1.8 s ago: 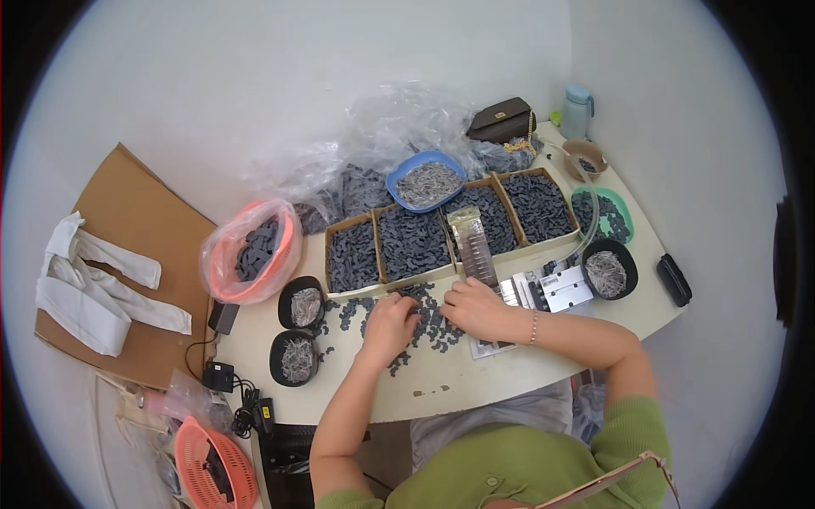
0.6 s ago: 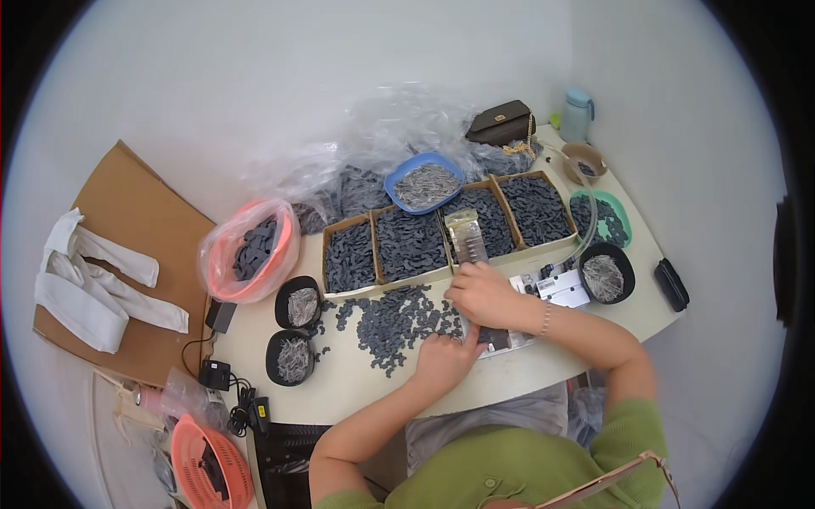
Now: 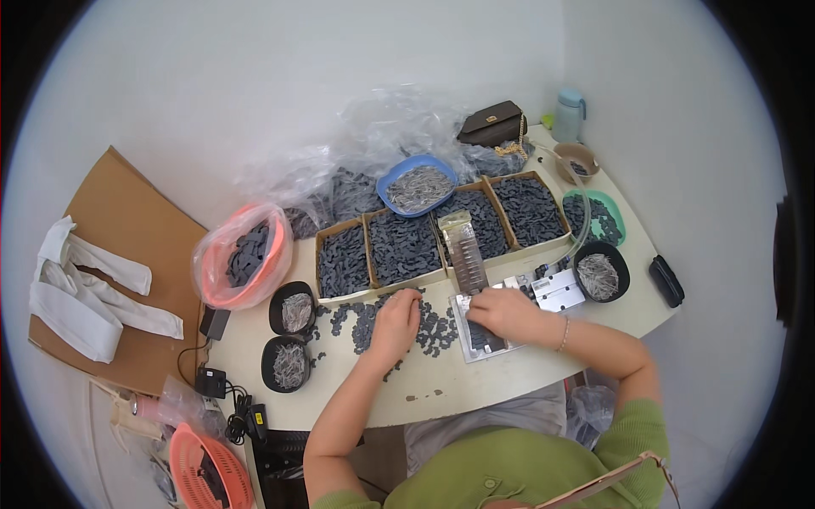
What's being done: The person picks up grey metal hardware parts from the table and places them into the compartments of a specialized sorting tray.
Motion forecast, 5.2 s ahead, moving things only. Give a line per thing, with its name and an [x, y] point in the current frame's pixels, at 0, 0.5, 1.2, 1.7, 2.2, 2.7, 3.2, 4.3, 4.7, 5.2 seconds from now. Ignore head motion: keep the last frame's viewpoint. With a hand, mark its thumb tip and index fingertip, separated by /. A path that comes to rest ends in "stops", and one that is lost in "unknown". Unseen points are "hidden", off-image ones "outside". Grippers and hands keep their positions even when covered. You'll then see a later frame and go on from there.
left hand: [415, 301]/[419, 297] [464, 315]/[466, 307] [421, 315]/[421, 307] [420, 314]/[409, 314] [454, 311]/[457, 306] [449, 336]/[456, 317] [284, 366]/[281, 360] [279, 362]/[276, 361] [273, 365]/[270, 356] [482, 341]/[489, 325]
right hand: [484, 322]/[474, 315] [547, 276]/[538, 267] [590, 226]/[591, 220] [584, 226]/[583, 219] [561, 255]/[554, 250] [477, 307]/[478, 302] [501, 306]/[489, 292] [513, 331]/[506, 324] [508, 342]/[494, 332] [522, 335]/[507, 325]

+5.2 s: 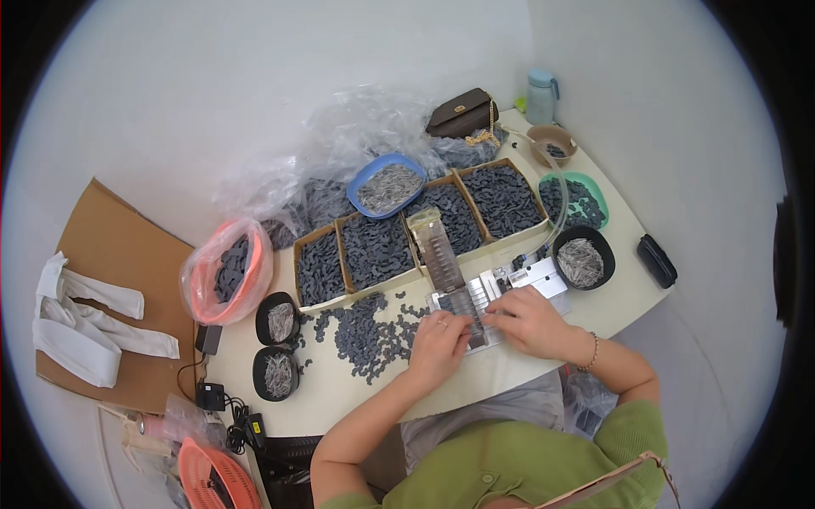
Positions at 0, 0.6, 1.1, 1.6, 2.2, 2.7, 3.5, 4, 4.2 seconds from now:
left hand: [465, 337]/[470, 321] [287, 318]/[282, 312] [277, 323]/[276, 323] [414, 337]/[415, 332] [470, 350]/[464, 325] [470, 349]/[446, 310] [465, 346]/[456, 308] [461, 336]/[454, 305] [454, 333]/[455, 305]
right hand: [505, 329]/[487, 320] [480, 318]/[472, 309] [398, 203]/[397, 199] [391, 197]/[389, 196] [439, 257]/[436, 255] [468, 310]/[461, 298] [480, 329]/[471, 299] [485, 317]/[465, 295] [485, 322]/[467, 296]

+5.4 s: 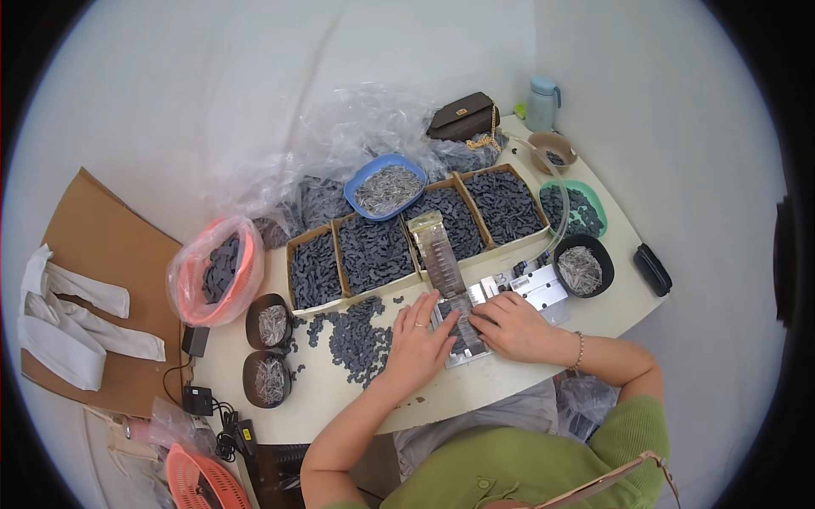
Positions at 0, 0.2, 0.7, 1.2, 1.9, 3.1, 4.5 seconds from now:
left hand: [452, 341]/[459, 315] [456, 352]/[464, 326] [450, 350]/[455, 322] [485, 364]/[458, 328] [485, 364]/[458, 327] [458, 338]/[454, 319] [420, 322]/[430, 299]
right hand: [486, 338]/[475, 317] [487, 333]/[475, 316] [490, 337]/[472, 325] [480, 329]/[470, 322] [462, 317]/[456, 306] [401, 204]/[400, 194] [429, 226]/[430, 210]

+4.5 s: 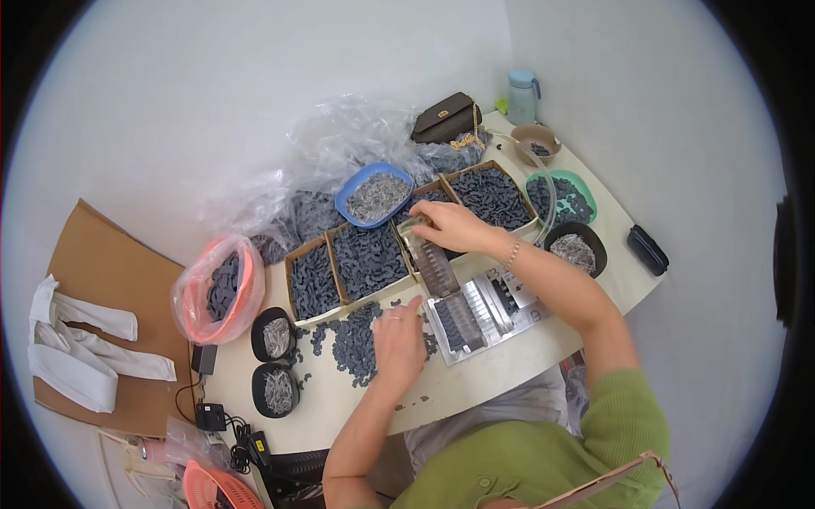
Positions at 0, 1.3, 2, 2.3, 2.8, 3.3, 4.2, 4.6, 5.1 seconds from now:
left hand: [417, 323]/[424, 300] [440, 315]/[440, 308] [453, 351]/[451, 337] [444, 339]/[442, 337] [270, 274]/[262, 261] [346, 282]/[342, 279] [371, 259]/[369, 255] [375, 260]/[377, 255] [452, 344]/[452, 337]
right hand: [417, 230]/[417, 214] [426, 237]/[414, 206] [500, 205]/[493, 203] [491, 198]/[484, 197] [487, 222]/[480, 216] [475, 297]/[469, 292] [475, 352]/[458, 344] [454, 216]/[448, 215] [438, 225]/[439, 219]

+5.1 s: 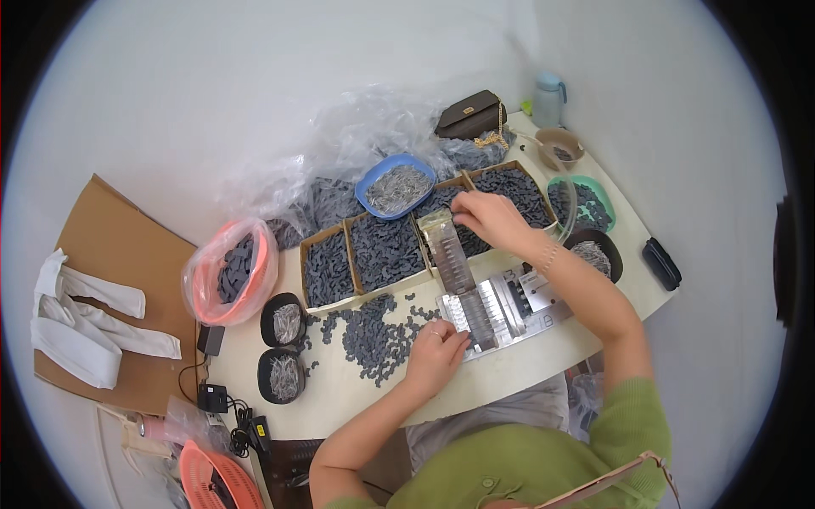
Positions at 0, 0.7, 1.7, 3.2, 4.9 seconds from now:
left hand: [464, 341]/[465, 334] [405, 321]/[418, 307] [442, 341]/[448, 329] [433, 332]/[433, 325] [456, 328]/[462, 312]
right hand: [460, 221]/[462, 215] [475, 335]/[466, 328] [423, 304]/[420, 300] [432, 309]/[425, 305] [498, 282]/[498, 276]

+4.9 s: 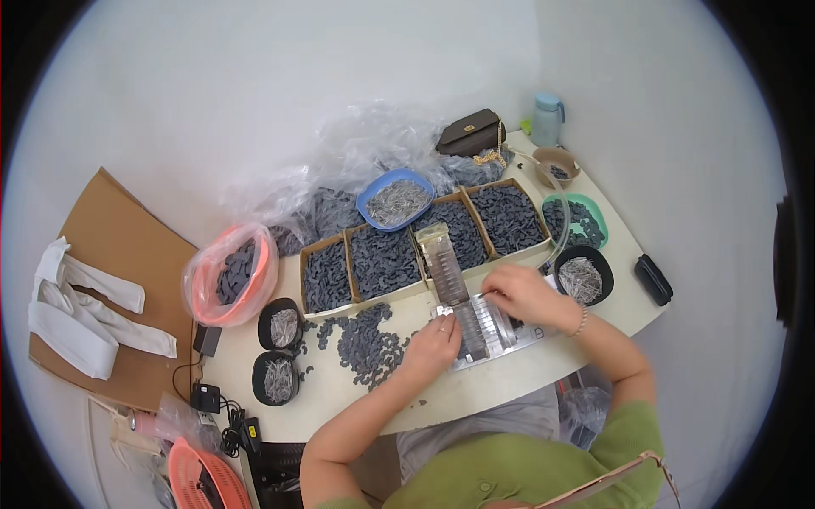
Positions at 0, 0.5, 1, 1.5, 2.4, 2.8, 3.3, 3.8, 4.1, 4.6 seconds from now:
left hand: [449, 339]/[455, 323] [324, 353]/[321, 343] [272, 379]/[269, 377] [260, 381]/[257, 374] [469, 352]/[466, 346] [461, 379]/[461, 346] [300, 318]/[294, 315] [286, 323]/[283, 323] [284, 322]/[282, 320] [456, 350]/[460, 341]
right hand: [491, 295]/[491, 289] [467, 325]/[457, 315] [579, 284]/[577, 277] [591, 270]/[590, 264] [494, 355]/[483, 343] [489, 366]/[481, 349] [461, 272]/[459, 262] [409, 212]/[407, 208] [408, 210]/[406, 205] [402, 211]/[401, 207]

